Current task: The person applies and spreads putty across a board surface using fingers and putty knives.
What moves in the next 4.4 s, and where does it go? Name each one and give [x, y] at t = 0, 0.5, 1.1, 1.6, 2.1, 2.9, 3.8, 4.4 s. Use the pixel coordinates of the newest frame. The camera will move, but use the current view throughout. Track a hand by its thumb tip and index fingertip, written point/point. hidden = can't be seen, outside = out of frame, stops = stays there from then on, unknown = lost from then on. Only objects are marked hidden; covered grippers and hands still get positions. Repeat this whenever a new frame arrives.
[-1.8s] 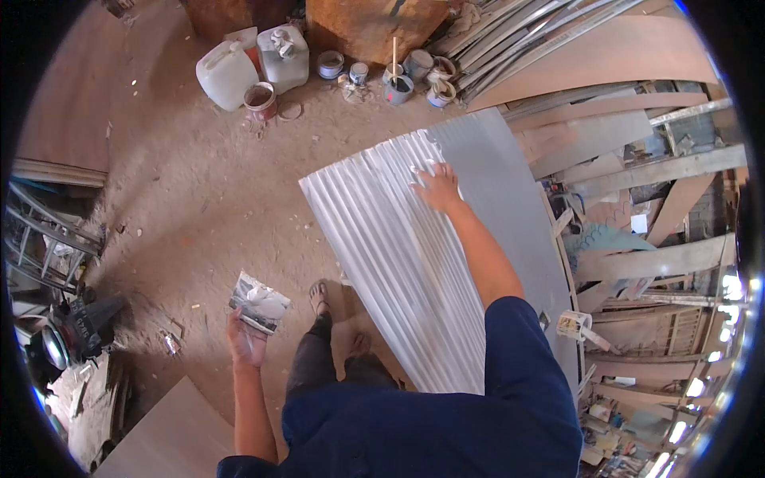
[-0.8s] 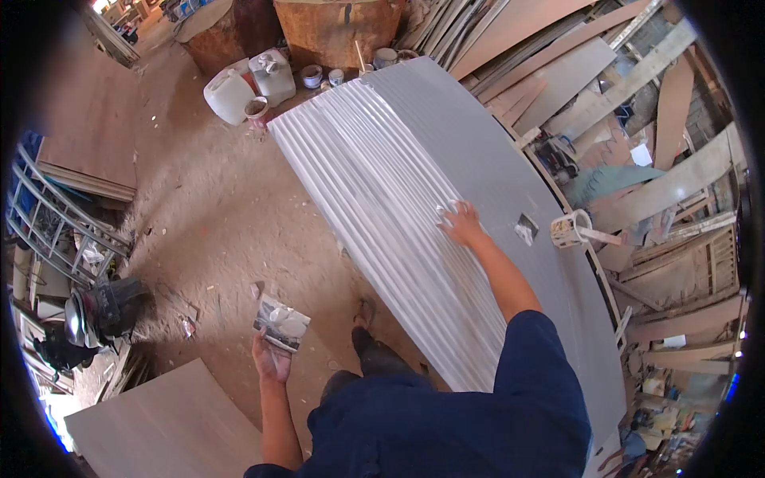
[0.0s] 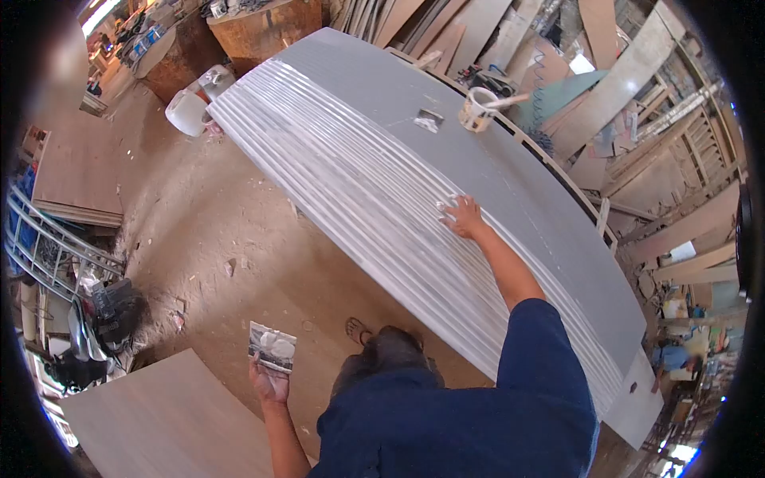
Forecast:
wide metal putty knife: [271, 347] [383, 416] [453, 465] [527, 464] [589, 444] [594, 408] [624, 431] outside
left hand: [255, 355]/[263, 338] [370, 427]/[373, 408] [445, 476]/[447, 465] [522, 469]/[522, 459] [586, 445]/[586, 441] [592, 411]/[590, 406] [620, 435]/[622, 428] outside
right hand: [441, 221]/[441, 208] [508, 286]/[506, 272] [545, 342]/[544, 330] [570, 375]/[569, 366] [590, 400]/[590, 393] [610, 414]/[611, 408] [644, 429]/[634, 434] outside/[582, 477]

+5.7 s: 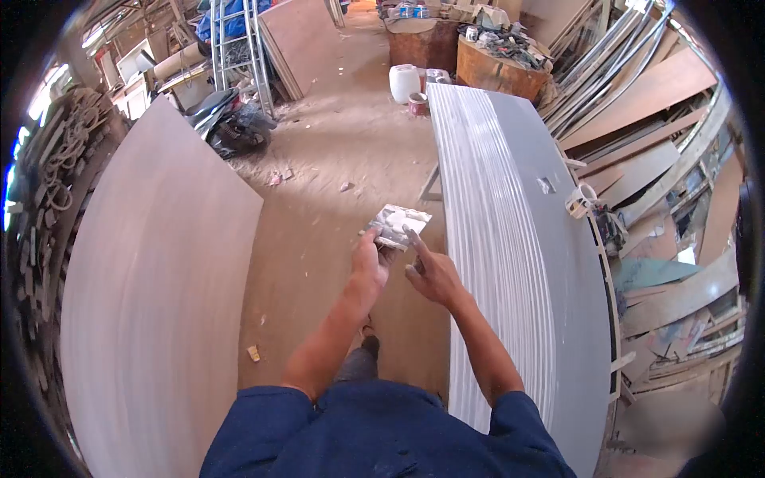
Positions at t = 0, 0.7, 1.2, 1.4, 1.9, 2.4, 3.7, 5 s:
wide metal putty knife: [399, 227] [355, 113] [364, 95] [379, 84] [388, 80] [400, 75] [381, 111] [437, 289]
left hand: [376, 227]/[382, 224] [339, 112]/[346, 113] [352, 96]/[356, 98] [368, 84]/[373, 86] [377, 77]/[384, 77] [387, 69]/[398, 74] [367, 104]/[380, 107] [414, 274]/[435, 277]
right hand: [411, 271]/[413, 228] [368, 112]/[361, 107] [386, 101]/[382, 102] [387, 106]/[393, 89] [471, 113]/[477, 107] [472, 90]/[477, 87] [500, 166]/[505, 162] [529, 362]/[537, 351]

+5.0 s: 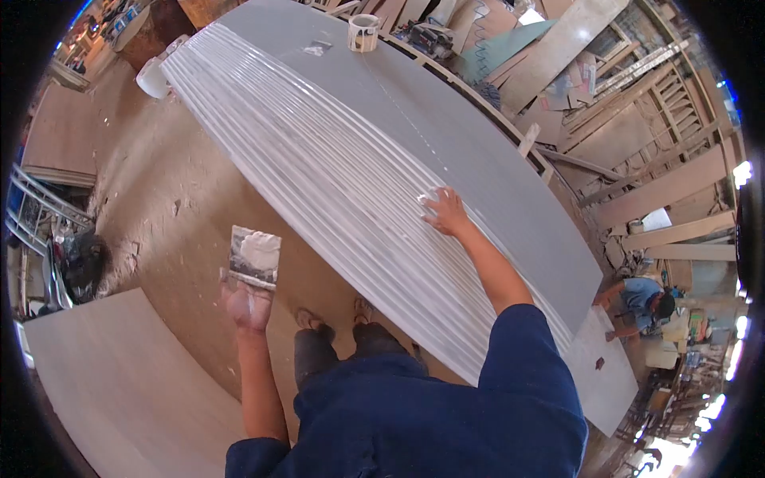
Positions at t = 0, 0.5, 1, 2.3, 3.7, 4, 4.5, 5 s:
wide metal putty knife: [255, 257] [369, 358] [493, 406] [561, 372] outside [349, 473] [209, 357] [138, 276]
left hand: [221, 269]/[244, 248] [334, 371]/[357, 345] [469, 413]/[488, 394] [550, 372]/[558, 363] outside outside/[332, 470] [189, 374]/[192, 349] [126, 292]/[130, 275]
right hand: [425, 219]/[424, 203] [487, 280]/[486, 263] [536, 326]/[537, 314] [573, 368]/[572, 361] [470, 476]/[442, 470] [391, 470]/[357, 476] [330, 276]/[312, 241] [302, 146]/[308, 128]

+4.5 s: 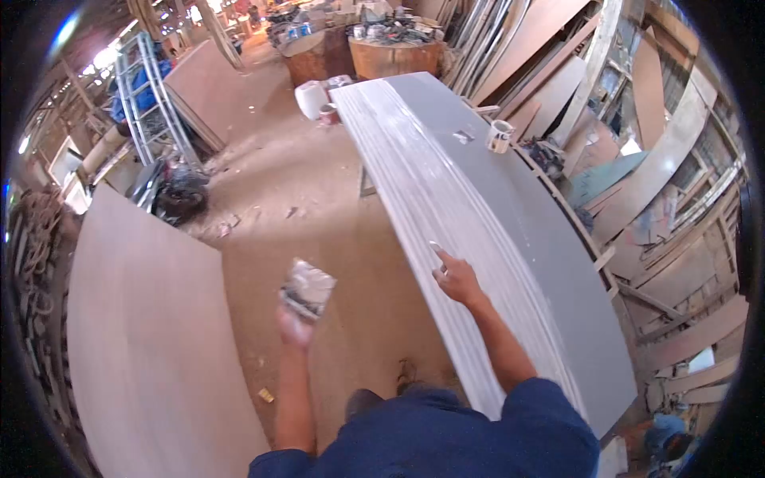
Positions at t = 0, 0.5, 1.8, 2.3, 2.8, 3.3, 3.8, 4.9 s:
wide metal putty knife: [307, 289] [265, 217] [281, 93] [288, 97] [279, 120] [283, 143] [300, 182] [364, 342]
left hand: [281, 290]/[298, 276] [248, 220]/[258, 213] [272, 89]/[277, 92] [278, 94]/[284, 96] [268, 116]/[274, 118] [268, 140]/[279, 141] [283, 178]/[295, 176] [341, 344]/[356, 331]
right hand: [437, 273]/[436, 245] [438, 197]/[445, 186] [372, 80]/[375, 77] [383, 88]/[385, 88] [401, 112]/[403, 109] [432, 149]/[433, 145] [469, 202]/[468, 192] [537, 335]/[539, 320]

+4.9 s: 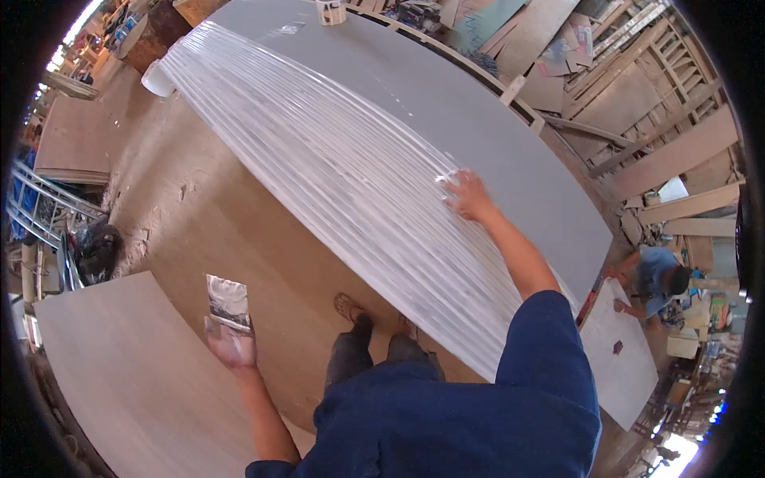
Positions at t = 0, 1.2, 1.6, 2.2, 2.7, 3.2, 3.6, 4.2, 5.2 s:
wide metal putty knife: [228, 302] [487, 428] [565, 390] [575, 335] [594, 370] [514, 462] outside [233, 433] [106, 189]
left hand: [204, 319]/[216, 295] [468, 444]/[478, 422] [554, 392]/[559, 382] [566, 339]/[571, 331] [587, 376]/[590, 363] [496, 474]/[503, 461] outside [218, 442]/[217, 429] [96, 194]/[100, 185]
right hand: [447, 201]/[443, 183] [558, 314]/[558, 298] [572, 333]/[574, 320] [586, 346]/[588, 334] [616, 375]/[609, 371] [559, 477]/outside outside [259, 435]/[225, 438] [108, 169]/[105, 169]

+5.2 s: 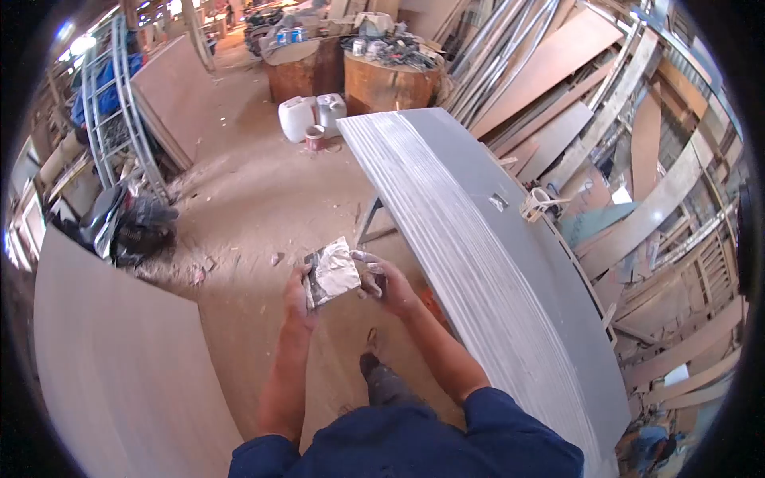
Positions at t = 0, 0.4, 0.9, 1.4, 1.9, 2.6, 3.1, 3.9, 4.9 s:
wide metal putty knife: [331, 272] [331, 161] [306, 131] [293, 122] [297, 126] [296, 150] [307, 173] [366, 256] [438, 416]
left hand: [306, 263]/[319, 257] [315, 157]/[324, 155] [292, 127]/[302, 127] [281, 117]/[288, 120] [285, 122]/[293, 124] [285, 145]/[291, 146] [292, 168]/[301, 167] [349, 252]/[360, 246] [423, 426]/[433, 409]
right hand: [373, 266]/[353, 254] [367, 156]/[358, 155] [405, 124]/[407, 121] [389, 113]/[392, 109] [397, 122]/[400, 119] [429, 159]/[430, 153] [455, 195]/[457, 186] [507, 268]/[508, 259] [563, 380]/[565, 369]

